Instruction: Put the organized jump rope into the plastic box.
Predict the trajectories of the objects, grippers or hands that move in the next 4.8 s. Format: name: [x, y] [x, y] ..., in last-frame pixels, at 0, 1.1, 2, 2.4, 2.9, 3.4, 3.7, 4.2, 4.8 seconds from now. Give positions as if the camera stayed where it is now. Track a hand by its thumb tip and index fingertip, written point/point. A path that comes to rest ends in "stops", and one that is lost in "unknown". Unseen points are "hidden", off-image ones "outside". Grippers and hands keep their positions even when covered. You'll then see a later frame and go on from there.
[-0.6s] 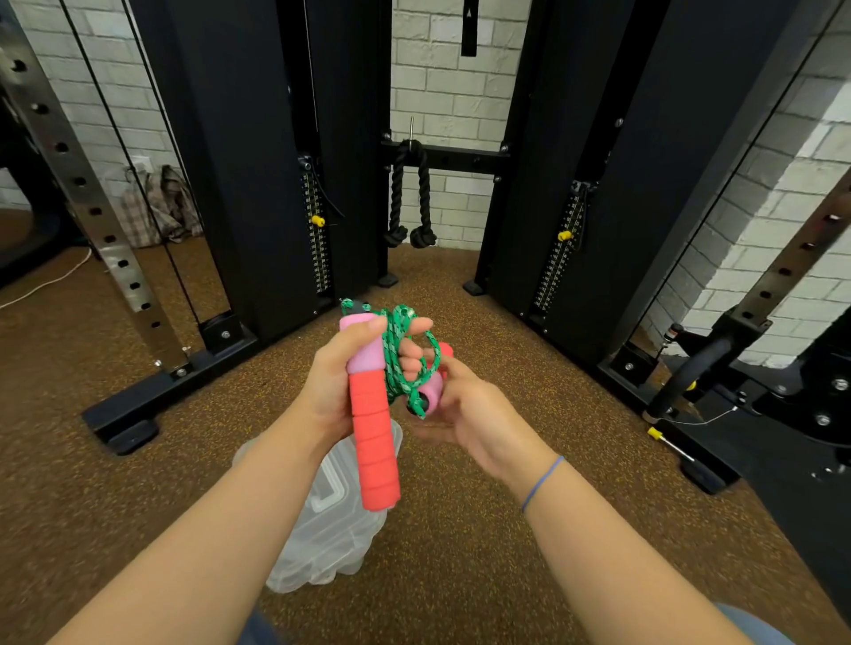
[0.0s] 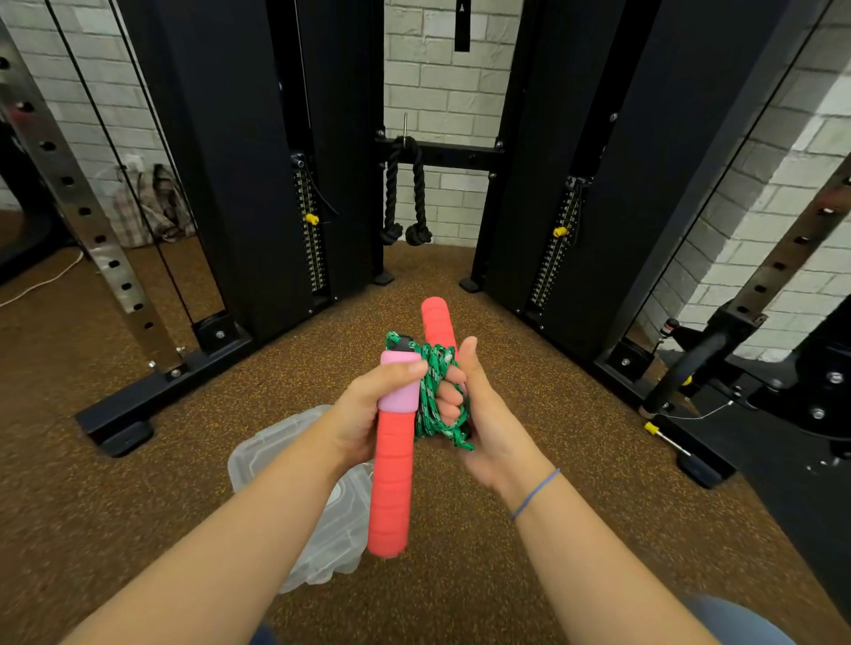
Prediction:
green jump rope with red and pink handles: [422, 399] [432, 382] [373, 400] [361, 413] [334, 446] [350, 430] [355, 427] [356, 424] [327, 484]
clear plastic lid with handle: [312, 495] [312, 495] [312, 495] [312, 495] [312, 495] [305, 498] [306, 500] [244, 502] [205, 528]
left hand: [435, 376]/[467, 386] [447, 366]/[441, 365] [379, 348]/[365, 347] [336, 351]/[364, 383] [316, 387]/[355, 418] [262, 444]/[235, 453] [264, 472]/[254, 480] [190, 449]/[203, 446] [159, 466]/[172, 451]
right hand: [468, 336]/[456, 380] [451, 340]/[468, 319] [389, 376]/[380, 377] [325, 419]/[361, 388] [305, 447]/[327, 417] [327, 430]/[352, 414] [337, 425]/[355, 415] [334, 419]/[354, 414] [305, 477]/[339, 479]

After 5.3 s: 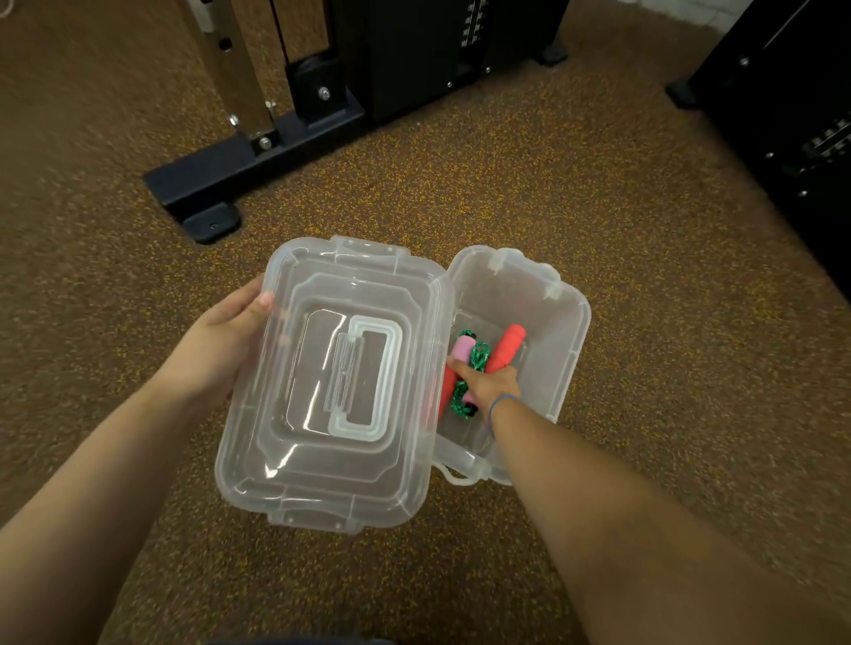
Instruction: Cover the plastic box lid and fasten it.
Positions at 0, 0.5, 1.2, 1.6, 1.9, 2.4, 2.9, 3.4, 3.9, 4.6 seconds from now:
green jump rope with red and pink handles: [475, 371] [474, 378] [475, 380] [475, 380] [475, 380] [475, 380] [475, 380] [475, 380] [475, 380] [654, 321]
clear plastic lid with handle: [336, 382] [351, 379] [470, 342] [479, 362] [480, 362] [479, 359] [487, 359] [485, 359] [484, 358] [671, 309]
clear plastic box with latches: [503, 366] [503, 366] [503, 366] [503, 366] [503, 366] [503, 366] [487, 370] [489, 368] [487, 367] [690, 325]
left hand: [272, 292]/[284, 271] [293, 284]/[313, 263] [446, 237]/[442, 234] [450, 277]/[432, 273] [459, 274]/[449, 274] [431, 268]/[407, 287] [427, 407]/[418, 430] [438, 492]/[385, 401] [434, 479]/[366, 398] [631, 275]/[565, 260]
right hand: [449, 356]/[487, 370] [463, 358]/[484, 374] [564, 315]/[598, 298] [571, 339]/[594, 331] [571, 341]/[590, 335] [576, 321]/[606, 309] [511, 267]/[535, 273] [516, 269]/[546, 270] [515, 267]/[541, 266] [794, 307]/[798, 347]

